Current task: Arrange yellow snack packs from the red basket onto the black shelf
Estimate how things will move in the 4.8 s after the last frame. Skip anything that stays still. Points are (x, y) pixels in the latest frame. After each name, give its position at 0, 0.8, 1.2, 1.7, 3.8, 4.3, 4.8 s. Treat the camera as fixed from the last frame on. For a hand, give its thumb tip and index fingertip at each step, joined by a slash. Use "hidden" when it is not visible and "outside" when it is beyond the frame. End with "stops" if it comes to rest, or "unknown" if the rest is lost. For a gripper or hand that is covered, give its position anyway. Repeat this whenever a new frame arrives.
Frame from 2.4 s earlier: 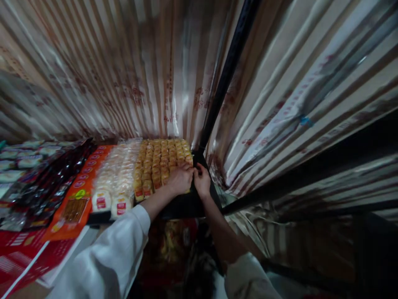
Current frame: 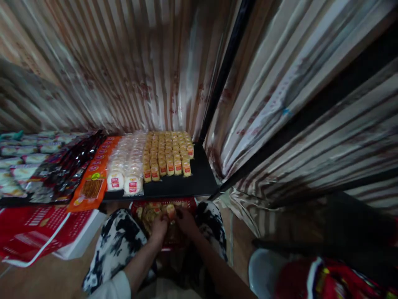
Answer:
yellow snack pack: (171, 211) (200, 161) (194, 152) (193, 153) stops
right hand: (174, 215)/(171, 209) (203, 166)/(202, 161) (197, 159)/(197, 155) (196, 162)/(194, 154) (172, 215)/(170, 212) (171, 212)/(168, 206) (180, 210)/(178, 202)

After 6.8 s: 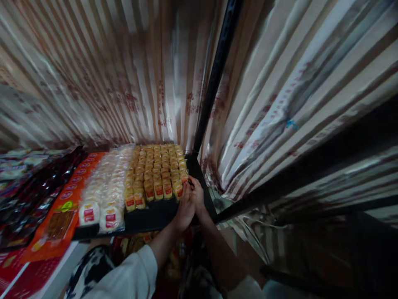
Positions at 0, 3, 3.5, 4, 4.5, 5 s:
yellow snack pack: hidden hidden (166, 239) (172, 247) (178, 223) (189, 204)
left hand: (194, 193)/(189, 183) (158, 255)/(156, 251) (162, 257)/(159, 239) (167, 249)/(170, 233) (175, 233)/(174, 217) (185, 214)/(188, 199)
right hand: (190, 186)/(187, 177) (161, 251)/(160, 242) (162, 255)/(165, 236) (174, 257)/(171, 246) (186, 239)/(186, 230) (192, 215)/(193, 203)

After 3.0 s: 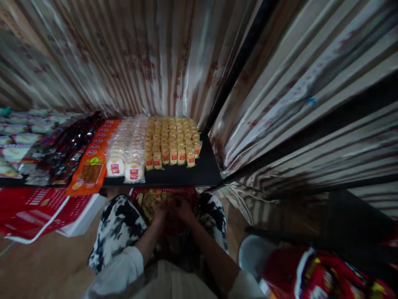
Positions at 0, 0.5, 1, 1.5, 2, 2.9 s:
yellow snack pack: hidden (178, 197) (186, 202) (194, 185) (205, 170) (199, 155)
left hand: (172, 204)/(170, 202) (178, 203)/(174, 193) (184, 197)/(185, 187) (191, 186)/(190, 176) (200, 173)/(204, 163) (186, 175)/(194, 163)
right hand: (173, 203)/(172, 197) (177, 203)/(179, 191) (188, 204)/(185, 196) (200, 191)/(199, 187) (205, 176)/(206, 168) (200, 158)/(201, 152)

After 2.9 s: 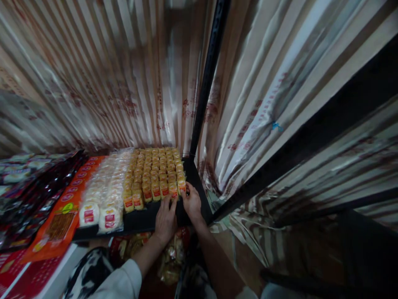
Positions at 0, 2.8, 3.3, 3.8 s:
yellow snack pack: hidden hidden (164, 251) (161, 261)
right hand: (183, 190)/(184, 183) (166, 243)/(169, 233) (166, 249)/(168, 246) (162, 265)/(168, 253)

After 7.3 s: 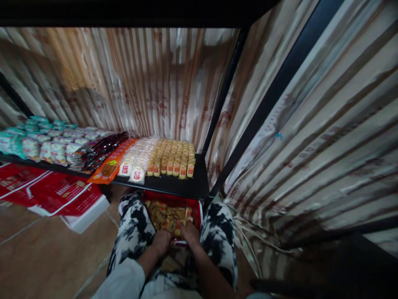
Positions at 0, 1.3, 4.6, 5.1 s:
left hand: (172, 244)/(173, 243) (198, 144)/(200, 141) unknown

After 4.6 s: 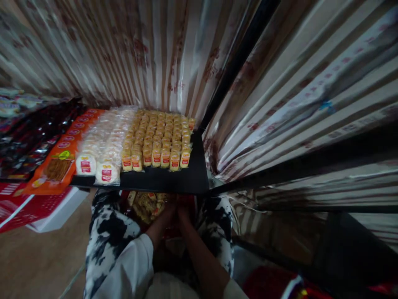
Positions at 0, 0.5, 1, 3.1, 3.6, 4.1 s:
yellow snack pack: hidden hidden (169, 201) (193, 131) stops

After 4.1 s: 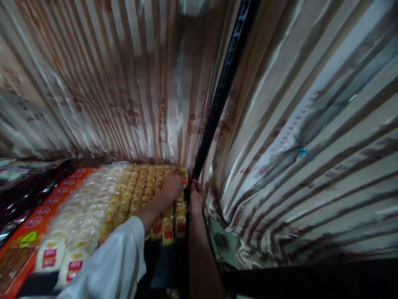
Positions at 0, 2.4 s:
right hand: (193, 185)/(193, 180) outside

